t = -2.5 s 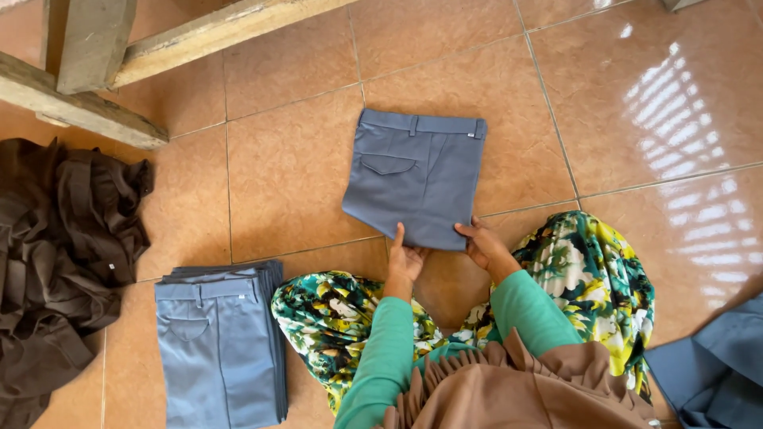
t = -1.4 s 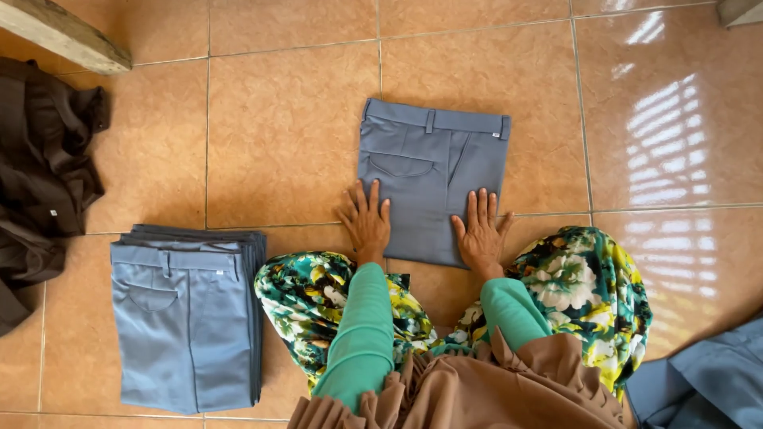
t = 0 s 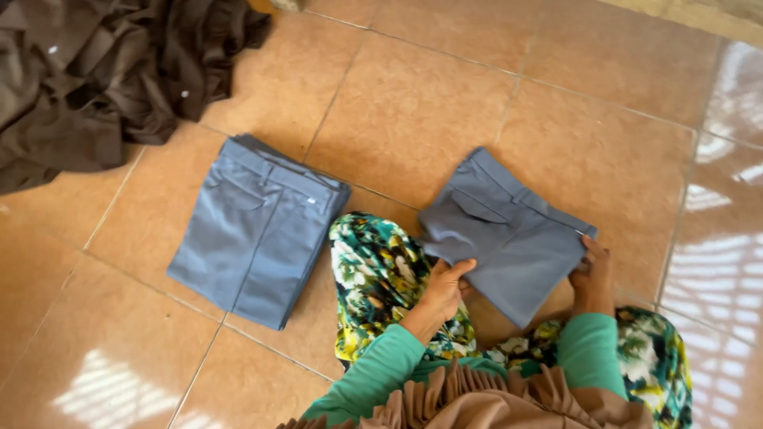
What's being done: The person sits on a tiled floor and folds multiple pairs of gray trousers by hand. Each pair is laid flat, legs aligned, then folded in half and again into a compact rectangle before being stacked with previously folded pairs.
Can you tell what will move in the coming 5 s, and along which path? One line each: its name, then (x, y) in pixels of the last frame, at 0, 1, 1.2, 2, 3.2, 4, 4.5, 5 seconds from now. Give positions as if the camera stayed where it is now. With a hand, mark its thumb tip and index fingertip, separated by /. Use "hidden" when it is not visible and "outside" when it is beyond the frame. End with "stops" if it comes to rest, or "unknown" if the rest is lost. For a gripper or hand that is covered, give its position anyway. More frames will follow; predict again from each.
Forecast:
gray trousers: (507, 236) (233, 240) (233, 237) (238, 228) (311, 218) stops
left hand: (476, 259)/(462, 251) (225, 299)/(207, 299) (223, 300)/(206, 302) (301, 212)/(281, 196) (482, 192)/(475, 169) (739, 385)/(756, 363) outside outside
right hand: (585, 233)/(598, 238) (319, 217)/(330, 189) (321, 219)/(333, 189) (314, 211)/(306, 186) (497, 195)/(515, 177) (747, 391)/outside outside outside

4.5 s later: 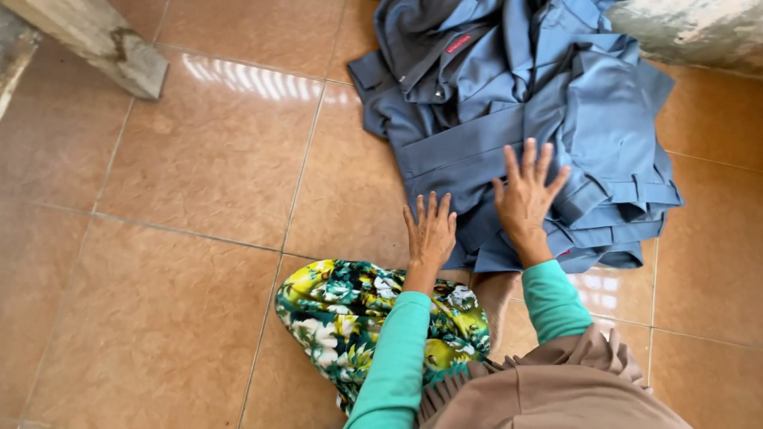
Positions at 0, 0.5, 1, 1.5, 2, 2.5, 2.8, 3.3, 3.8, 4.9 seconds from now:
gray trousers: (610, 133) (582, 154) (494, 163) (484, 164) (475, 154) (442, 170) (444, 164) (341, 170) (252, 215) (207, 381)
left hand: (454, 214)/(447, 194) (498, 232)/(466, 203) (376, 196)/(373, 212) (358, 220)/(345, 208) (373, 232)/(370, 232) (321, 240)/(323, 242) (329, 233)/(309, 237) (247, 271)/(228, 283) (192, 365)/(177, 386) outside
right hand: (497, 182)/(507, 147) (471, 172)/(484, 145) (416, 195)/(404, 151) (429, 275)/(391, 249) (408, 165)/(408, 157) (354, 243)/(342, 231) (377, 254)/(364, 223) (294, 253)/(262, 245) (235, 320)/(199, 332) outside

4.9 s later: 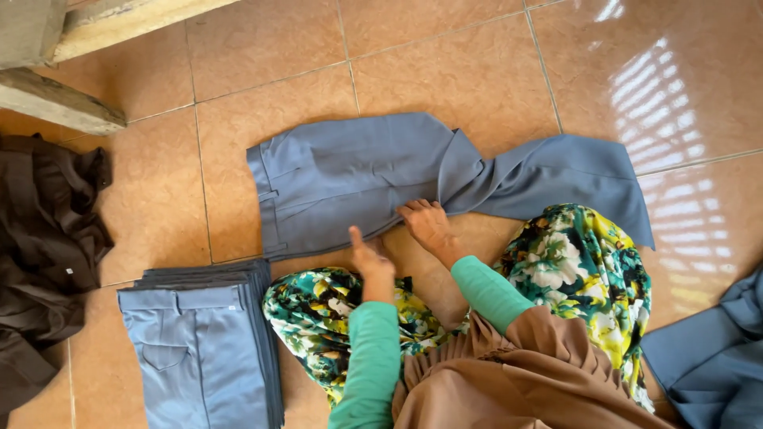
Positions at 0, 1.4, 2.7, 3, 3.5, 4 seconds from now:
gray trousers: (441, 176) (395, 190) (384, 169) (373, 183) (376, 181) (380, 180)
left hand: (337, 228)/(344, 236) (270, 218)/(284, 215) (262, 198)/(278, 195) (288, 223)/(282, 238) (387, 229)/(382, 203) (383, 226)/(379, 205)
right hand: (404, 211)/(400, 211) (493, 197)/(489, 193) (478, 194)/(464, 190) (486, 196)/(484, 186) (492, 166)/(498, 162) (498, 181)/(502, 180)

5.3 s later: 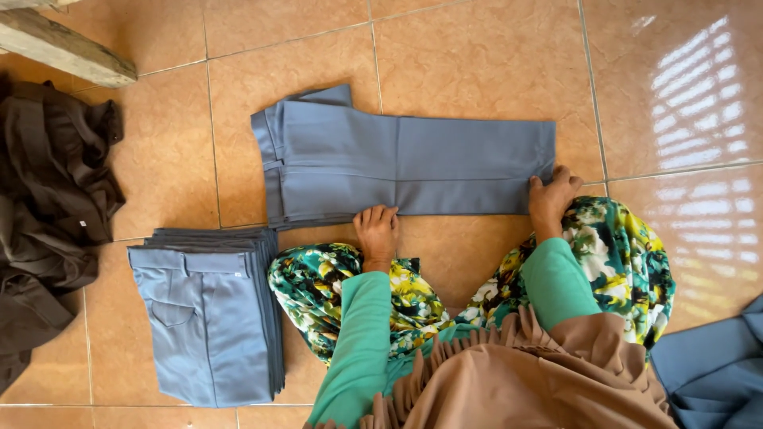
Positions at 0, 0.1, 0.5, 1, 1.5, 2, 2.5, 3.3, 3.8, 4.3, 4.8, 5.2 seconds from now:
gray trousers: (399, 164) (401, 164) (400, 166) (434, 161) (432, 154) (407, 156) (402, 158) (450, 156) (430, 166) (426, 170) stops
left hand: (393, 214)/(395, 212) (395, 216)/(396, 214) (392, 215)/(391, 200) (443, 196)/(441, 172) (543, 176)/(544, 161) (401, 155)/(401, 160) (406, 175)/(393, 151) (497, 199)/(498, 174) (360, 166)/(363, 184) (367, 206)/(351, 193) (418, 199)/(409, 175) (409, 177)/(390, 158)
right hand: (536, 177)/(557, 172) (536, 177)/(557, 171) (536, 179)/(551, 176) (571, 125)/(588, 112) (558, 101)/(580, 90) (418, 162)/(422, 150) (539, 160)/(561, 146) (527, 122)/(541, 110) (415, 175)/(415, 165) (483, 192)/(477, 180) (428, 196)/(429, 174) (464, 169)/(476, 146)

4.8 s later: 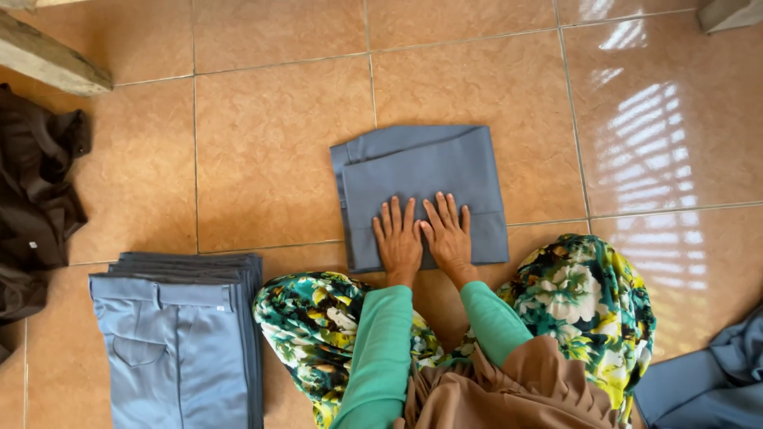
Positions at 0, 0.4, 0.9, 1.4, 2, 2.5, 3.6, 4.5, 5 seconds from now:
gray trousers: (422, 197) (423, 197) (429, 191) (423, 193) (423, 192) (432, 196) (384, 236) (427, 184) (426, 183)
left hand: (413, 223)/(405, 199) (404, 200)/(386, 181) (366, 166)/(349, 148) (388, 164)/(374, 143) (403, 217)/(387, 197) (376, 232)/(345, 225) (360, 251)/(333, 244) (350, 230)/(337, 229) (454, 227)/(449, 202)
right hand: (424, 221)/(426, 199) (459, 195)/(471, 173) (477, 148)/(491, 126) (465, 145)/(476, 121) (460, 205)/(465, 183) (435, 257)/(441, 224) (452, 269)/(432, 249) (476, 237)/(481, 225) (456, 217)/(465, 193)

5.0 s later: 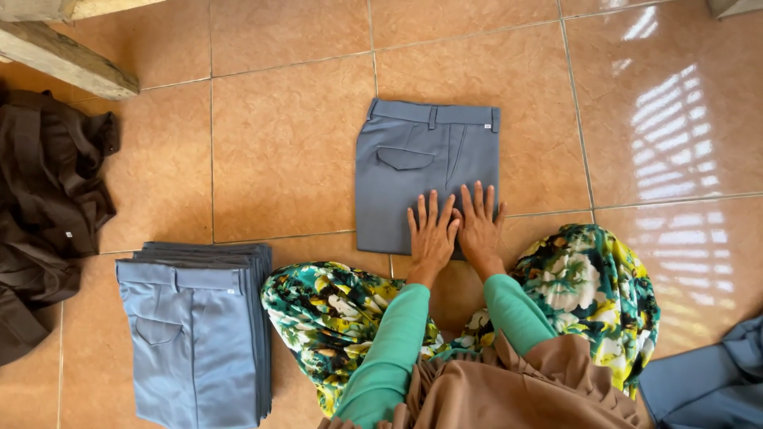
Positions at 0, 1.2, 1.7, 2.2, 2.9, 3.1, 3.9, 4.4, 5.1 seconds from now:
gray trousers: (427, 178) (428, 179) (427, 179) (428, 185) (417, 223) (397, 235) (181, 362) (174, 354) (186, 352)
left hand: (455, 221)/(450, 196) (409, 165)/(408, 144) (395, 203)/(388, 196) (430, 230)/(423, 243) (389, 254)/(383, 251) (337, 268)/(335, 248) outside (176, 393)/(132, 403) (207, 309)/(181, 304)
right hand: (457, 211)/(466, 187) (439, 169)/(449, 144) (441, 170)/(450, 145) (455, 169)/(453, 150) (487, 207)/(505, 202) (458, 191)/(460, 184) (221, 321)/(218, 272) (216, 296)/(205, 268) (215, 304)/(197, 285)

